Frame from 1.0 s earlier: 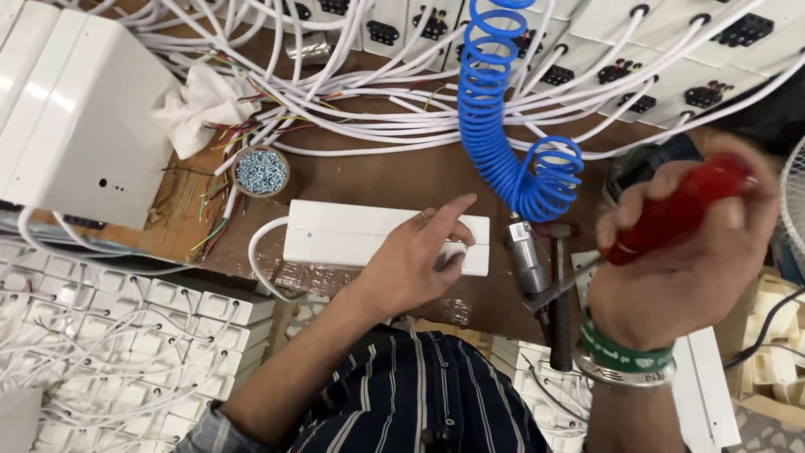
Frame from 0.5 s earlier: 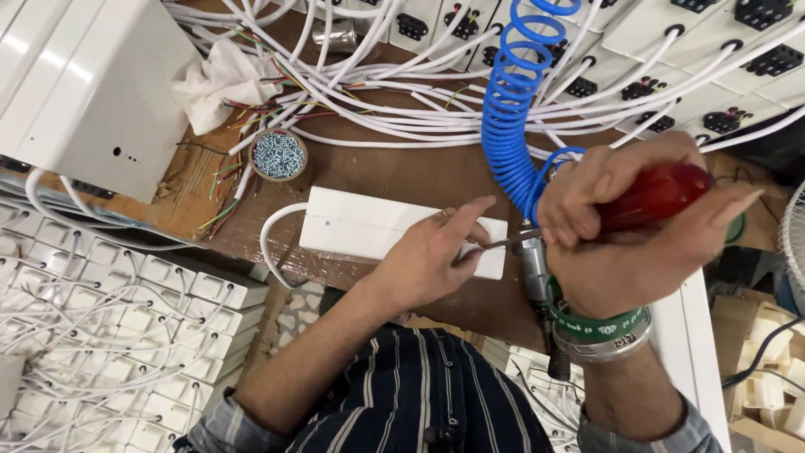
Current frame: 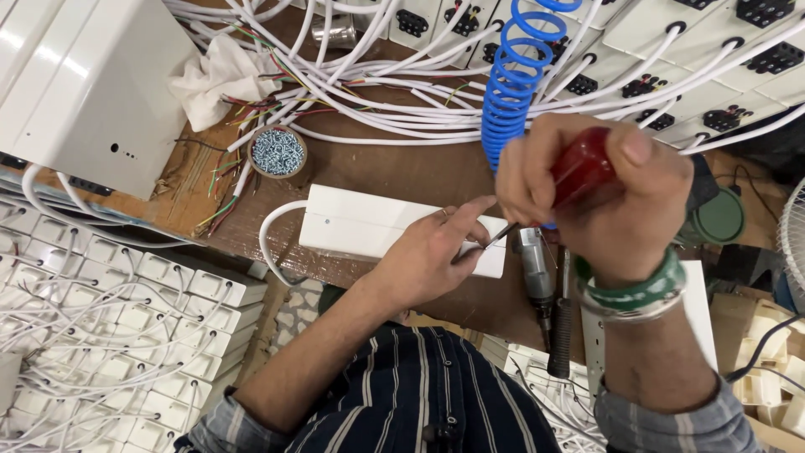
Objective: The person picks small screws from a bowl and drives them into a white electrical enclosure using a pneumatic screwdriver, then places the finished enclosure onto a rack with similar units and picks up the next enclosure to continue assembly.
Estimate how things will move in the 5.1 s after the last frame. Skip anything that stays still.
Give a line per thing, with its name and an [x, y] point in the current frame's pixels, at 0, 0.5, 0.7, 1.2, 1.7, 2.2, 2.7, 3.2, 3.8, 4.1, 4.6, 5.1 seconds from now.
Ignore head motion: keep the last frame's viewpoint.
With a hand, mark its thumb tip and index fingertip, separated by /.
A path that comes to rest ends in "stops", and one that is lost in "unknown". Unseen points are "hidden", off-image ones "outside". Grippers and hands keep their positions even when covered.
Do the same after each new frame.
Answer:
red-handled screwdriver: [560, 189] [571, 217] [580, 208] [580, 222] [576, 215] [611, 248] [685, 350] [552, 279] [515, 268] stops
silver pneumatic screwdriver: [536, 273] [536, 273] [536, 273] [536, 273] [536, 273] [536, 273] [536, 273] [536, 273] [536, 273] [536, 273] [536, 273] [554, 265]
left hand: [478, 253]/[493, 198] [482, 255]/[500, 201] [483, 251]/[500, 199] [488, 250]/[492, 216] [486, 246]/[488, 214] [499, 252]/[513, 228] [520, 271]/[541, 250] [528, 274]/[542, 249] [567, 292]/[576, 275] [570, 279]/[580, 259] [305, 157]/[303, 142] [301, 156]/[306, 154]
right hand: [665, 123]/[557, 196] [616, 162]/[546, 223] [705, 84]/[582, 201] [698, 166]/[633, 176] [672, 172]/[648, 170] [631, 187]/[606, 193] outside [557, 307]/[567, 314] [569, 283]/[546, 271] [600, 277]/[584, 267] [612, 256]/[612, 237] [543, 284]/[590, 255]

